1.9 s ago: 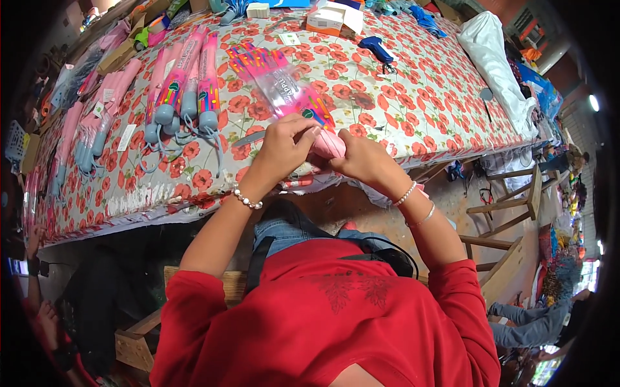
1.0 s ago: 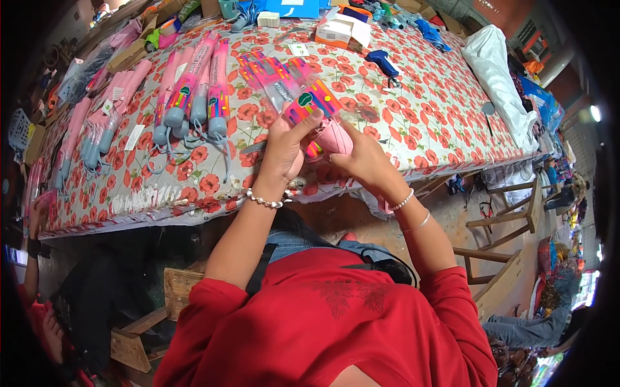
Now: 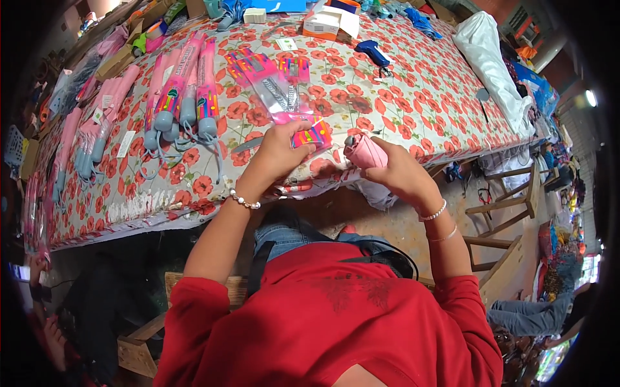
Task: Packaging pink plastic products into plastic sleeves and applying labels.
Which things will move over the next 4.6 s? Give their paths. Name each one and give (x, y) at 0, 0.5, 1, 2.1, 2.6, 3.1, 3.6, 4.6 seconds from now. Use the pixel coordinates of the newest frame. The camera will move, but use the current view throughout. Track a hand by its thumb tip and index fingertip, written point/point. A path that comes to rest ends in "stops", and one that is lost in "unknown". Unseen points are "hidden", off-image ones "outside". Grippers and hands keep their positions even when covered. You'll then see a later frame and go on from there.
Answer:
pink folded umbrella with grey-blue handle: (369, 155) (394, 178) (366, 178) (367, 173) (365, 168) (364, 174) (361, 161) (355, 125)
clear plastic sleeve with pink print: (298, 102) (318, 95) (293, 106) (302, 100) (298, 96) (317, 99) (330, 102) (317, 101)
left hand: (309, 147)/(310, 140) (330, 137)/(327, 133) (304, 132)/(306, 137) (322, 148)/(327, 144) (323, 133)/(324, 131) (328, 139)/(330, 136) (328, 129)/(310, 105) (329, 117)/(338, 104)
right hand: (366, 174)/(368, 151) (364, 181)/(362, 154) (330, 190)/(327, 154) (348, 158)/(346, 142) (345, 168)/(356, 150) (342, 174)/(352, 154) (347, 162)/(359, 145) (348, 142)/(355, 133)

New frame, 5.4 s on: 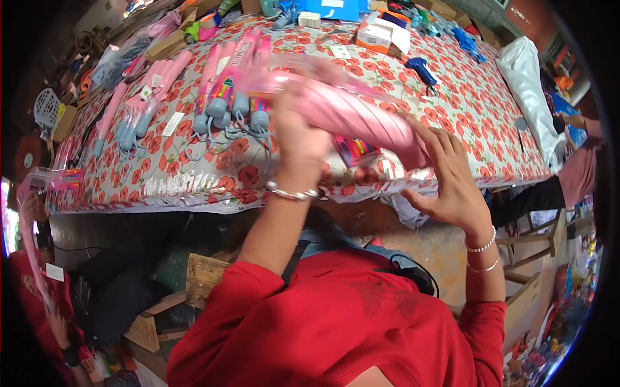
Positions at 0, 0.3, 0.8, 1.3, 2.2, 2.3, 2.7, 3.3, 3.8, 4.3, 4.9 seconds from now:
pink folded umbrella with grey-blue handle: (354, 118) (336, 137) (329, 138) (350, 139) (328, 137) (328, 134) (327, 131) (285, 87) (255, 51) (319, 76) (219, 103)
clear plastic sleeve with pink print: (291, 85) (268, 70) (263, 74) (296, 68) (285, 97) (285, 94) (291, 91) (204, 44) (226, 19) (320, 66) (198, 93)
left hand: (310, 87)/(313, 68) (343, 115)/(364, 86) (272, 88)/(317, 60) (325, 77)/(338, 73) (317, 102)/(331, 89) (315, 101)/(329, 88) (340, 123)/(351, 102) (300, 48)/(310, 33) (344, 143)/(343, 103) (309, 175)/(300, 122) (145, 46)/(181, 26)
right hand: (409, 173)/(410, 131) (408, 211)/(392, 189) (414, 223)/(378, 196) (394, 216)/(369, 193) (373, 182)/(364, 151) (373, 179)/(365, 148) (366, 172)/(371, 140) (390, 184)/(396, 152) (329, 178)/(333, 164) (324, 70)/(331, 26) (345, 167)/(330, 124)

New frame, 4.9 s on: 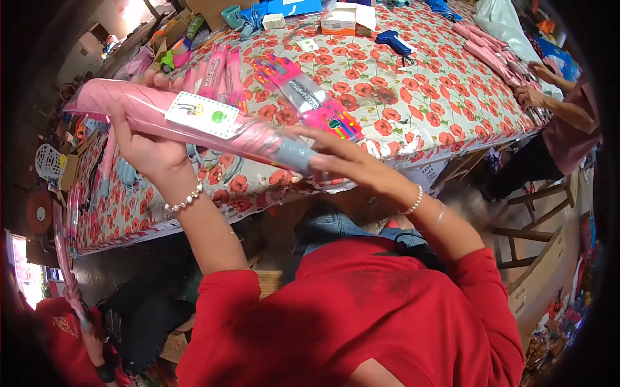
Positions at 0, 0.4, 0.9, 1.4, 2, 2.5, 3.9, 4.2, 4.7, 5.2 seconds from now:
pink folded umbrella with grey-blue handle: (203, 124) (229, 129) (229, 104) (154, 108) (174, 107) (188, 106) stops
clear plastic sleeve with pink print: (184, 118) (201, 121) (228, 91) (160, 95) (177, 96) (191, 98) stops
pink folded umbrella with grey-blue handle: (149, 124) (149, 124) (149, 124) hidden hidden hidden (147, 131) (208, 95) (411, 115) (436, 203)
left hand: (115, 102)/(142, 74) (112, 108)/(139, 80) (167, 97)/(194, 76) (135, 68)/(141, 75) (161, 79)/(184, 68) (207, 125)/(210, 113) (159, 159)/(162, 159) (232, 224)/(213, 201) (320, 290)/(260, 137) (458, 272)/(482, 238)
right hand: (313, 164)/(296, 125) (333, 171)/(329, 135) (332, 165)/(318, 139) (370, 182)/(358, 163) (323, 172)/(315, 151) (328, 158)/(326, 145) (324, 179)/(312, 157) (331, 168)/(314, 84) (410, 209)/(391, 151) (401, 169)/(391, 127)

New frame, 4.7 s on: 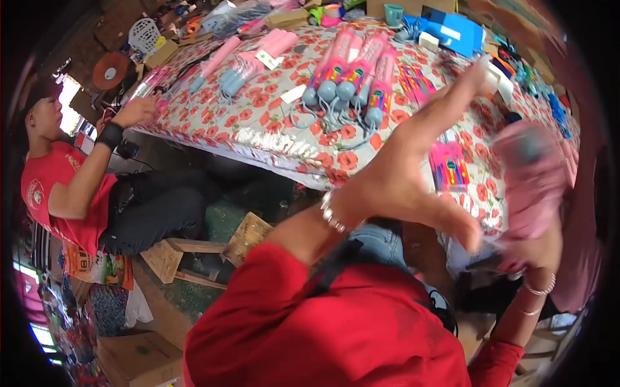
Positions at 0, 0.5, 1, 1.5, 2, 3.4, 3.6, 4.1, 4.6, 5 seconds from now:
pink folded umbrella with grey-blue handle: (528, 189) (494, 278) (503, 263) (519, 217) (478, 218) (475, 215) (475, 214) (481, 203) (491, 209) (491, 174)
clear plastic sleeve with pink print: (438, 140) (438, 140) (438, 140) (438, 140) (435, 122) (443, 124) (449, 125) (458, 131) (457, 138) (435, 101)
left hand: (472, 257)/(506, 131) (552, 275)/(569, 257) (556, 213)/(567, 213) (481, 144)/(477, 131) (443, 179)/(439, 172) (451, 166)/(452, 165) (457, 164)/(457, 162) (461, 149)/(457, 132) (476, 169)/(478, 160) (471, 122)/(473, 118)
right hand: (504, 250)/(510, 203) (502, 222)/(510, 189) (501, 238)/(499, 206) (507, 210)/(506, 206) (468, 228)/(473, 208) (458, 205)/(468, 189) (458, 206)/(469, 193) (464, 199)/(476, 184) (476, 184)/(470, 177) (478, 184)/(497, 149)

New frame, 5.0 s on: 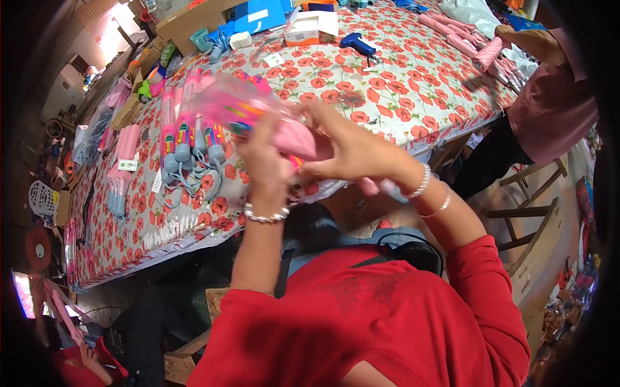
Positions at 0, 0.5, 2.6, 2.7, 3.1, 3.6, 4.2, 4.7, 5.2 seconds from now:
pink folded umbrella with grey-blue handle: (310, 145) (243, 145) (190, 98) (218, 65) (209, 103) (236, 84) (177, 83) (173, 112) (169, 110)
clear plastic sleeve with pink print: (240, 108) (158, 127) (123, 77) (158, 33) (160, 100) (231, 67) (168, 76) (167, 107) (166, 105)
left hand: (263, 110)/(265, 102) (210, 134)/(208, 116) (215, 139)/(209, 112) (280, 166)/(264, 124) (122, 132)/(120, 92) (247, 147)/(227, 134) (192, 144)/(165, 126) (174, 154)/(155, 138) (165, 152)/(164, 145)
right hand: (310, 162)/(305, 109) (360, 159)/(346, 151) (310, 234)/(295, 198) (327, 233)/(301, 199) (317, 220)/(308, 176) (272, 185)/(261, 146) (166, 106)/(165, 110) (148, 123)/(156, 135) (166, 140)/(168, 141)

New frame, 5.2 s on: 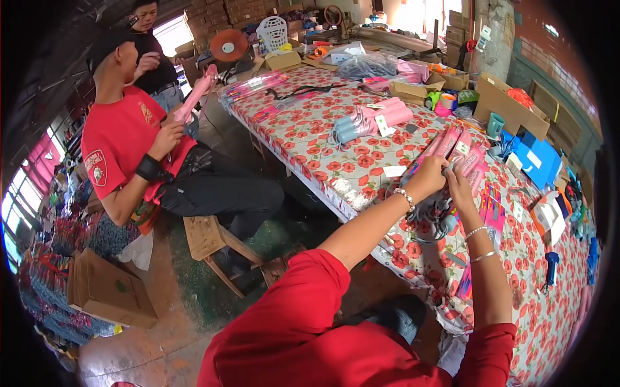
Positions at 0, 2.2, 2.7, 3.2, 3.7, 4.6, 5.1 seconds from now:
pink folded umbrella with grey-blue handle: (375, 122) (550, 336) (485, 378) (521, 320) (480, 330) (479, 314) (481, 319)
left hand: (443, 176)/(446, 172) (509, 346)/(558, 254) (520, 372)/(540, 369) (516, 290)/(518, 289) (466, 278)/(463, 270) (473, 275)/(469, 278) (480, 274)/(481, 274)
right hand: (450, 172)/(445, 171) (510, 349)/(526, 319) (469, 383)/(501, 345) (504, 329)/(515, 317) (470, 324)/(479, 305) (468, 309)/(479, 287) (474, 307)/(483, 299)

